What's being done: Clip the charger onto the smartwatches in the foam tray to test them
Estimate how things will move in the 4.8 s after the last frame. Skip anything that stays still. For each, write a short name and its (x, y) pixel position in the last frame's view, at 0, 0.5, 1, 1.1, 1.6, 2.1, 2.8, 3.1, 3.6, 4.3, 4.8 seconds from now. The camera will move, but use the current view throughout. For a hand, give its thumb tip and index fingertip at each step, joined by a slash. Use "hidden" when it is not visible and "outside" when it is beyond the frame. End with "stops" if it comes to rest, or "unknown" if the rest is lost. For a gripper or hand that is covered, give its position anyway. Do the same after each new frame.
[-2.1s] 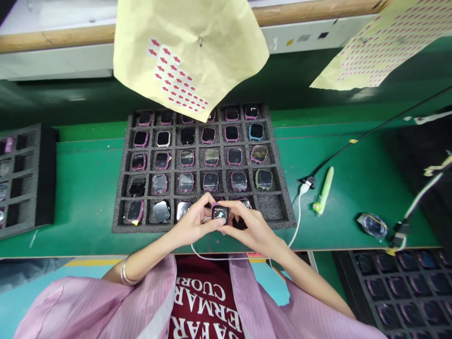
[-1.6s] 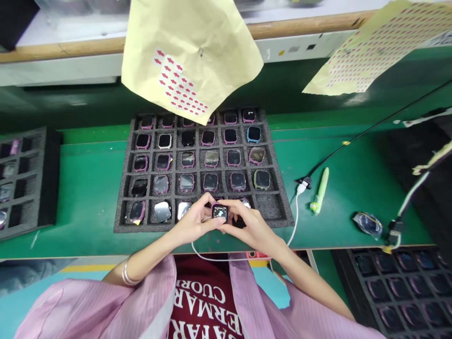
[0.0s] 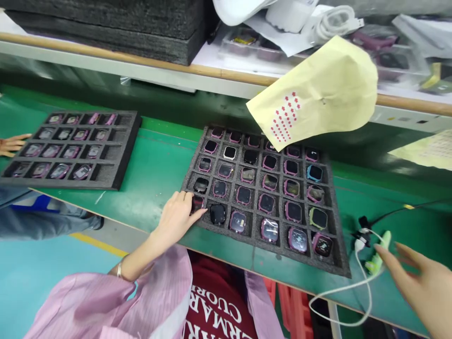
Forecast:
purple smartwatch with loose battery: (196, 203) (192, 199) (196, 198) (196, 198) (197, 201) (200, 203) (205, 208) (204, 207) (203, 208) (204, 210) (202, 213)
black smartwatch: (218, 215) (218, 212) (220, 210) (230, 204) (233, 207) (230, 201) (233, 211) (233, 211) (232, 212) (231, 213) (235, 215)
left hand: (203, 208)/(195, 199) (196, 203)/(196, 197) (204, 196)/(203, 189) (205, 197)/(204, 189) (208, 203)/(205, 193) (211, 206)/(207, 193) (212, 212)/(214, 197) (212, 210)/(215, 193) (210, 213)/(213, 197) (213, 213)/(215, 197) (211, 218)/(214, 198)

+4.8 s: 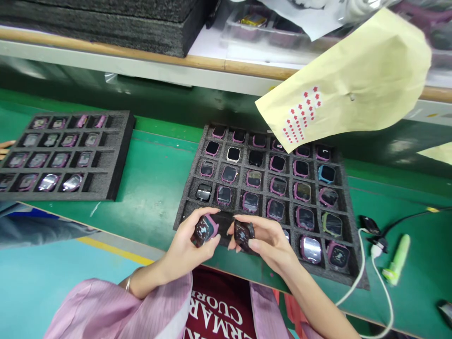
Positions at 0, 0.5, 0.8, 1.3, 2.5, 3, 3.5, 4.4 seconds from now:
purple smartwatch with loose battery: (205, 230) (203, 219) (204, 220) (201, 222) (190, 222) (194, 217) (195, 218) (197, 221)
black smartwatch: (244, 234) (238, 224) (237, 230) (237, 228) (229, 222) (215, 221) (218, 229) (218, 229)
purple smartwatch with yellow display: (245, 233) (245, 233) (245, 233) (245, 233) (245, 233) (245, 233) (245, 233) (254, 234)
purple smartwatch: (285, 236) (285, 236) (285, 236) (285, 236) (285, 236) (285, 236) (277, 242) (305, 243)
left hand: (216, 235)/(218, 212) (215, 231)/(209, 206) (208, 233)/(207, 205) (206, 232)/(209, 204) (202, 238)/(203, 203) (200, 226)/(202, 206) (190, 222)/(200, 204) (250, 240)/(251, 233)
right hand: (248, 242)/(236, 218) (243, 233)/(231, 204) (232, 245)/(232, 213) (231, 242)/(232, 212) (226, 233)/(227, 206) (215, 229)/(213, 206) (274, 239)/(268, 234) (299, 246)/(298, 241)

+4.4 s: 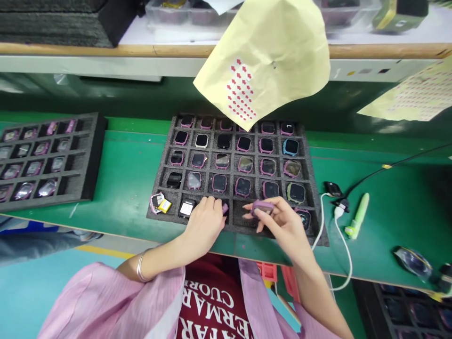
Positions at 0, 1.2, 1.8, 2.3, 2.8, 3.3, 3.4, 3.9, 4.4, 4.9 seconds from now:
purple smartwatch with yellow display: (223, 209) (221, 208) (208, 208) (211, 208) (212, 211) (211, 208) (212, 205) (214, 208) (214, 208) (208, 212)
purple smartwatch: (263, 207) (252, 205) (242, 212) (239, 211) (241, 214) (241, 211) (243, 210) (244, 210) (242, 210) (240, 217)
left hand: (220, 214)/(221, 208) (229, 213)/(228, 198) (215, 214)/(217, 199) (220, 214)/(223, 201) (222, 216)/(224, 204) (224, 216)/(221, 198) (223, 215)/(220, 192) (214, 209)/(221, 194) (218, 213)/(222, 196) (218, 218)/(222, 201)
right hand: (255, 209)/(256, 206) (261, 201)/(248, 191) (248, 210)/(239, 199) (244, 211)/(236, 199) (246, 213)/(236, 200) (248, 214)/(239, 196) (249, 213)/(240, 192) (247, 212)/(243, 196) (245, 210)/(242, 194) (242, 220)/(237, 205)

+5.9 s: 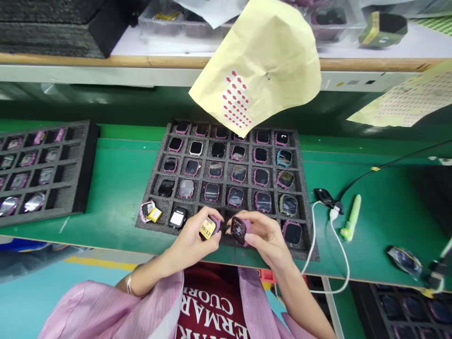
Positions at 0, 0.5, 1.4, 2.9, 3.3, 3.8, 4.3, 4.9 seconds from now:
purple smartwatch with yellow display: (208, 227) (207, 225) (209, 217) (206, 225) (206, 225) (206, 226) (205, 225) (202, 224)
purple smartwatch: (240, 230) (238, 229) (239, 220) (236, 231) (236, 230) (236, 230) (236, 229) (239, 233)
left hand: (218, 233)/(222, 220) (217, 232)/(217, 224) (209, 219)/(217, 204) (216, 230)/(217, 220) (216, 229)/(216, 221) (216, 230)/(215, 223) (216, 228)/(216, 220) (216, 231)/(213, 217)
right hand: (244, 235)/(237, 217) (243, 234)/(237, 216) (245, 222)/(237, 199) (241, 236)/(236, 217) (240, 234)/(233, 214) (240, 236)/(233, 216) (240, 234)/(233, 215) (246, 237)/(237, 214)

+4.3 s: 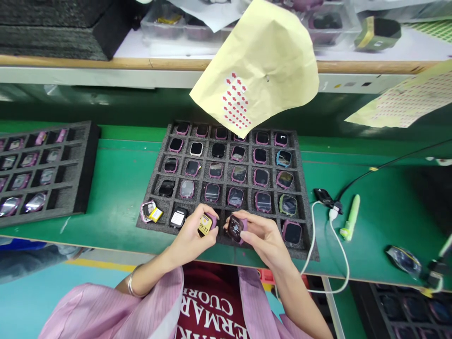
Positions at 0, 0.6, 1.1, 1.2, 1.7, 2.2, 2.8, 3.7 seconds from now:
left hand: (217, 228)/(217, 220) (217, 230)/(214, 216) (208, 222)/(218, 208) (209, 222)/(219, 209) (214, 226)/(218, 210) (214, 227)/(212, 216) (214, 234)/(215, 223) (219, 236)/(214, 226)
right hand: (240, 233)/(234, 214) (247, 236)/(238, 213) (246, 223)/(239, 202) (245, 224)/(240, 202) (242, 224)/(238, 203) (243, 227)/(235, 202) (242, 238)/(234, 219) (244, 241)/(234, 221)

